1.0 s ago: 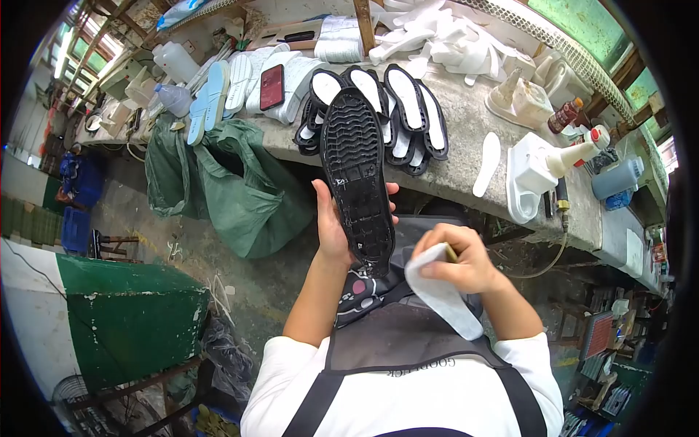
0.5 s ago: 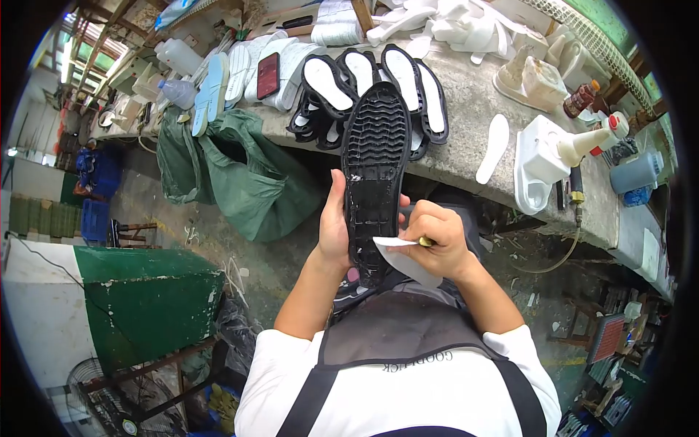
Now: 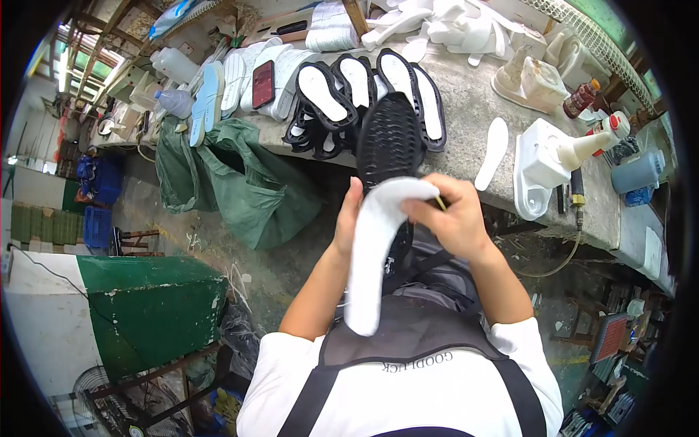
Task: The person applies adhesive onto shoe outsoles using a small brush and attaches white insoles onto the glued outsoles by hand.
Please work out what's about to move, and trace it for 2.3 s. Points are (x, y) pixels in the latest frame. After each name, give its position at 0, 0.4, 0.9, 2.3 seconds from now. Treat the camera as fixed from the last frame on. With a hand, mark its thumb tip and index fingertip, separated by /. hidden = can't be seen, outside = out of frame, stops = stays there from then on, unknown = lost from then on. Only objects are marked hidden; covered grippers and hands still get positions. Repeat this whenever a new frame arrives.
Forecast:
black shoe outsole: (390, 173) (399, 189) (402, 188) (434, 64)
white insole: (372, 240) (384, 193) (399, 183) (434, 60)
small yellow glue brush: (440, 202) (431, 156) (452, 147) (564, 202)
left hand: (350, 176)/(407, 175) (359, 193)/(402, 184) (402, 205)/(405, 187) (418, 73)/(397, 39)
right hand: (405, 206)/(406, 202) (408, 162)/(415, 158) (428, 147)/(442, 129) (565, 199)/(566, 193)

